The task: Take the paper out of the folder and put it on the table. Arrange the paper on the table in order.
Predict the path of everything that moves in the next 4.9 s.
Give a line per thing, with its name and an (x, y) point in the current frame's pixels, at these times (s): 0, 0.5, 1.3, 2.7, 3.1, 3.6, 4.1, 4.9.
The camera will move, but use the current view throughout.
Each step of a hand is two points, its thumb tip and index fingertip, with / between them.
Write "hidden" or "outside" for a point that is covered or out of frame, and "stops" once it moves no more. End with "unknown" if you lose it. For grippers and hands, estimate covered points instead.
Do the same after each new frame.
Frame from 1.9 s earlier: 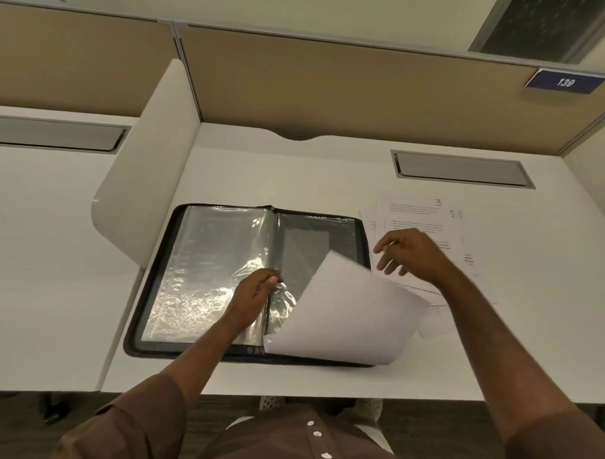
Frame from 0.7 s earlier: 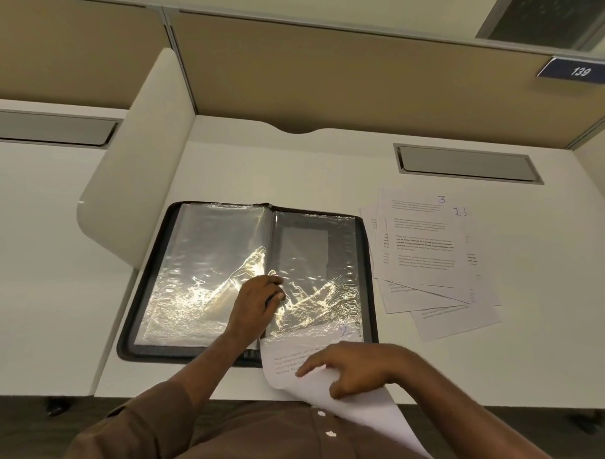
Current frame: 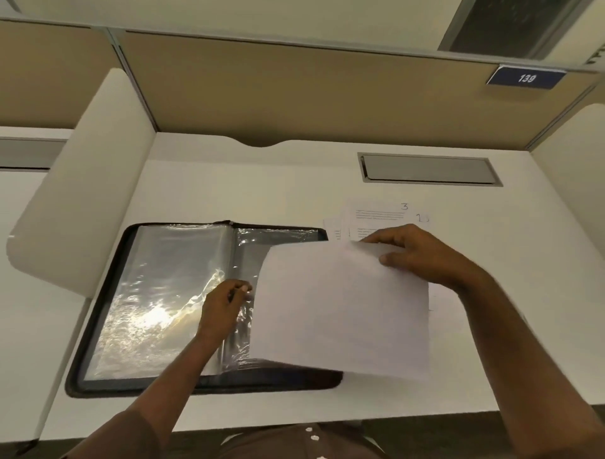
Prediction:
printed sheet numbered 2: (342, 308) (388, 199) (361, 289) (359, 282) (357, 283) (350, 301) (370, 291) hidden
printed sheet numbered 3: (380, 223) (380, 223) (380, 223) (436, 242) (447, 256) (428, 299) (436, 310) hidden
printed sheet numbered 1 topping the sorted stack: (419, 220) (419, 220) (419, 220) (477, 215) (486, 232) (474, 274) (505, 227) (418, 291)
left hand: (243, 288)/(248, 287) (338, 261)/(341, 267) (328, 286)/(329, 280) (325, 280)/(323, 275) (325, 279)/(324, 272) (316, 298)/(317, 295) (334, 290)/(338, 288) (386, 297)/(385, 295)
right hand: (384, 257)/(360, 246) (441, 251)/(426, 225) (439, 246)/(432, 241) (473, 229)/(471, 226) (477, 249)/(472, 248) (482, 250)/(478, 251) (544, 206)/(548, 206) (437, 265)/(437, 256)

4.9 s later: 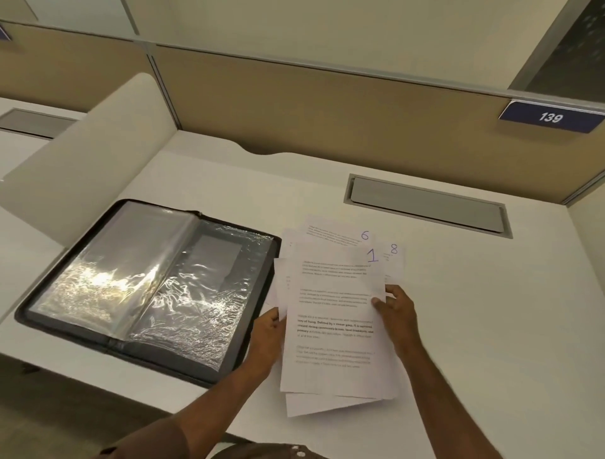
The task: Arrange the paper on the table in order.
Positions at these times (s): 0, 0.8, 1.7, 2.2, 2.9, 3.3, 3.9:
printed sheet numbered 1 topping the sorted stack: (337, 320) (343, 354) (305, 319) (292, 311) (293, 321) stops
printed sheet numbered 4: hidden hidden hidden hidden hidden (364, 323) (396, 294)
printed sheet numbered 6: (336, 233) (336, 233) (336, 233) (336, 233) (330, 239) (341, 250) (342, 232)
left hand: (297, 316)/(300, 314) (295, 344)/(286, 357) (273, 306)/(273, 301) (259, 303)/(260, 299) (262, 308)/(264, 306) stops
right hand: (374, 300)/(377, 291) (363, 321)/(377, 310) (375, 293)/(384, 289) (355, 300)/(378, 291) (339, 291)/(346, 297) (357, 282)/(364, 287) (418, 280)/(426, 290)

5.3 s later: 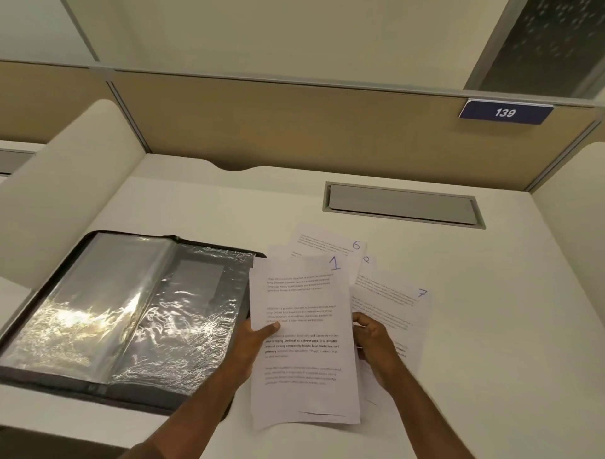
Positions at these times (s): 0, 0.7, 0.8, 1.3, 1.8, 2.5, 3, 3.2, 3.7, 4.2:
printed sheet numbered 1 topping the sorted stack: (305, 336) (317, 334) (325, 335) (352, 342) (355, 340) (357, 331) (362, 334) (358, 328) (360, 296) (391, 350)
printed sheet numbered 9: hidden hidden hidden (279, 293) (273, 284) (277, 276) (285, 263) (253, 253) (250, 287) (310, 346)
left hand: (281, 328)/(276, 308) (299, 320)/(295, 308) (300, 320)/(297, 307) (276, 262)/(277, 255) (274, 256)/(269, 241) (292, 251)/(282, 236) (266, 228)/(267, 240) (219, 215)/(222, 222) (218, 219)/(219, 229) (286, 310)/(282, 330)
right hand: (343, 325)/(337, 320) (364, 311)/(356, 307) (376, 308)/(358, 311) (384, 335)/(387, 318) (386, 334)/(389, 318) (387, 334)/(390, 316) (390, 336)/(396, 321) (387, 331)/(391, 313) (394, 298)/(393, 281) (422, 359)/(424, 343)

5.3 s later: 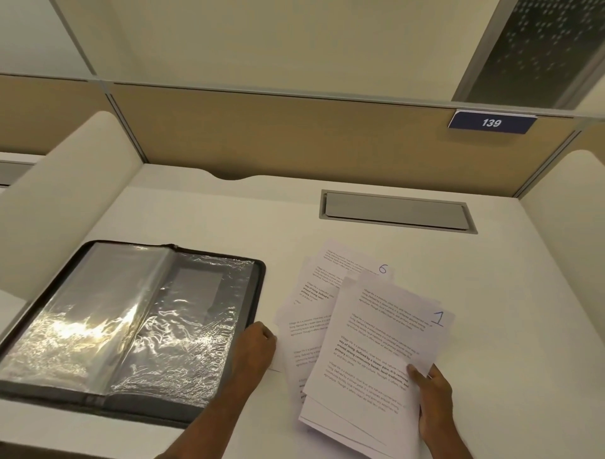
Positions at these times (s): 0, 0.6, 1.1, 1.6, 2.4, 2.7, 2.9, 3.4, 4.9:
printed sheet numbered 1 topping the sorted stack: (376, 364) (375, 364) (374, 365) (375, 361) (305, 323) (319, 322) (344, 343) (425, 342) (381, 333)
printed sheet numbered 5: (279, 355) (282, 357) (273, 308) (244, 318) (243, 282) (277, 277) hidden hidden hidden
left hand: (271, 337)/(270, 342) (281, 338)/(279, 361) (236, 316)/(234, 328) (191, 339)/(189, 334) (215, 339)/(212, 325) (269, 363)/(265, 342) (277, 355)/(289, 349) (278, 308)/(281, 304) (314, 283)/(306, 291)
right hand: (406, 367)/(412, 355) (407, 369)/(412, 357) (406, 367)/(413, 355) (407, 368)/(413, 358) (347, 321)/(346, 306) (357, 321)/(361, 302) (376, 336)/(382, 318) (450, 352)/(459, 335) (412, 336)/(417, 322)

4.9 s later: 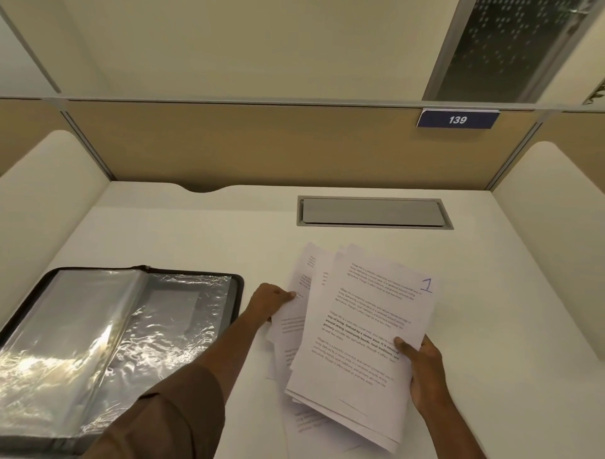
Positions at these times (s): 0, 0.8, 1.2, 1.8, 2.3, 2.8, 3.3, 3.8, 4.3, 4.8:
printed sheet numbered 1 topping the sorted stack: (364, 341) (337, 368) (335, 369) (377, 338) (352, 326) (329, 353) (315, 369) (327, 380) (390, 359) (369, 350)
printed sheet numbered 6: (301, 289) (288, 268) (246, 226) (244, 290) (267, 328) hidden hidden hidden hidden hidden
printed sheet numbered 7: (388, 350) (388, 350) (388, 350) (388, 350) (388, 350) (388, 350) (388, 350) (388, 350) (387, 343) (386, 337)
left hand: (294, 295)/(286, 303) (251, 266)/(257, 260) (205, 244)/(211, 239) (204, 311)/(207, 305) (250, 345)/(254, 339) (269, 365)/(275, 358) (285, 371)/(281, 358) (286, 377)/(285, 368) (269, 324)/(275, 324) (324, 308)/(324, 311)
right hand: (394, 342)/(399, 326) (382, 362)/(381, 361) (374, 363)/(378, 366) (413, 347)/(415, 347) (390, 326)/(390, 324) (366, 345)/(363, 335) (355, 353)/(351, 344) (363, 369)/(363, 363) (425, 359)/(426, 356) (403, 353)/(406, 353)

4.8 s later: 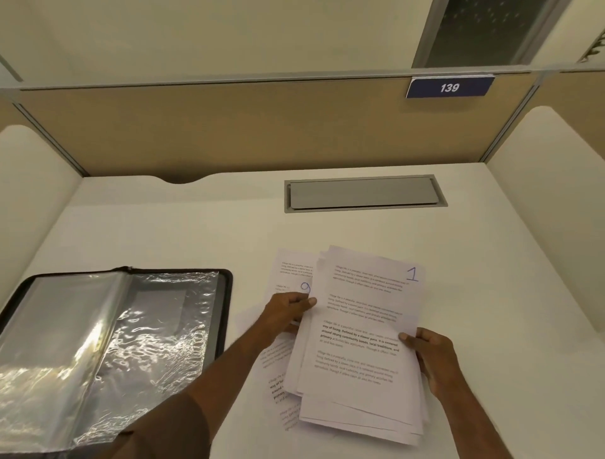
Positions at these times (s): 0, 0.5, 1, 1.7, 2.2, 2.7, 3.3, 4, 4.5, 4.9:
printed sheet numbered 1 topping the sorted stack: (364, 339) (310, 335) (282, 343) (278, 337) (264, 325) (295, 345) (298, 330) (290, 303) (297, 347) (300, 381)
printed sheet numbered 7: (379, 330) (376, 331) (359, 336) (416, 296) (358, 362) (346, 369) hidden hidden hidden hidden
left hand: (315, 299)/(316, 302) (283, 331)/(276, 323) (254, 354)/(249, 333) (246, 352)/(245, 328) (236, 339)/(244, 315) (260, 348)/(259, 336) (267, 330)/(261, 317) (268, 324)/(253, 302) (274, 340)/(264, 327) (265, 373)/(263, 361)
right hand: (399, 339)/(401, 339) (399, 309)/(396, 307) (384, 318)/(394, 306) (472, 247)/(487, 229) (376, 272)/(371, 256) (339, 303)/(330, 297) (334, 316)/(337, 304) (316, 317)/(320, 299) (322, 338)/(323, 323) (329, 356)/(330, 359)

